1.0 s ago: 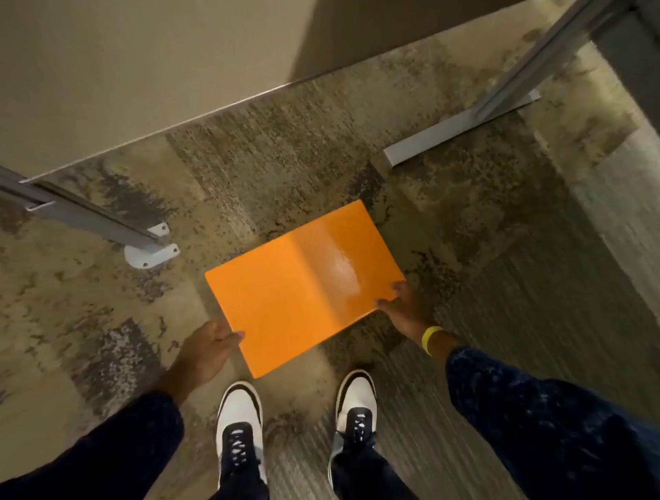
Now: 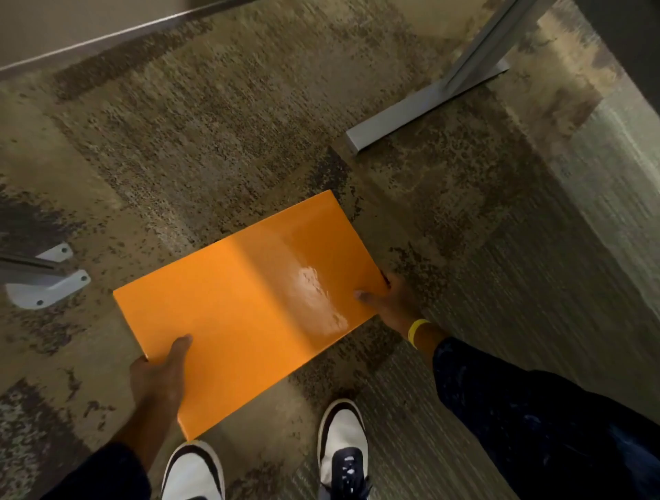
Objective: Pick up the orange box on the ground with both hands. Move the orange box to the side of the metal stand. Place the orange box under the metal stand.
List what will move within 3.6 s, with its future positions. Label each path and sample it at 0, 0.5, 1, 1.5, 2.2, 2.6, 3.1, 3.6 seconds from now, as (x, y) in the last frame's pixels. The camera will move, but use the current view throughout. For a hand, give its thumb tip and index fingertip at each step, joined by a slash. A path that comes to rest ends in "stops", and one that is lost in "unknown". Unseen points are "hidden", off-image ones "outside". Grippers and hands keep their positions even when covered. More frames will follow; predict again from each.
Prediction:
orange box: (253, 309) (337, 249) (398, 225) (412, 221) (420, 218) (420, 218) (416, 220) (427, 192)
left hand: (188, 337)/(176, 352) (278, 251)/(261, 258) (342, 234)/(317, 236) (337, 255)/(318, 238) (383, 276)/(364, 221) (356, 240)/(346, 191) (342, 207)/(329, 181) (355, 199)/(346, 184)
right hand: (355, 293)/(368, 278) (426, 255)/(436, 244) (469, 231)/(482, 225) (448, 253)/(484, 237) (412, 309)/(445, 284) (404, 271)/(433, 285) (383, 252)/(398, 275) (401, 235)/(430, 248)

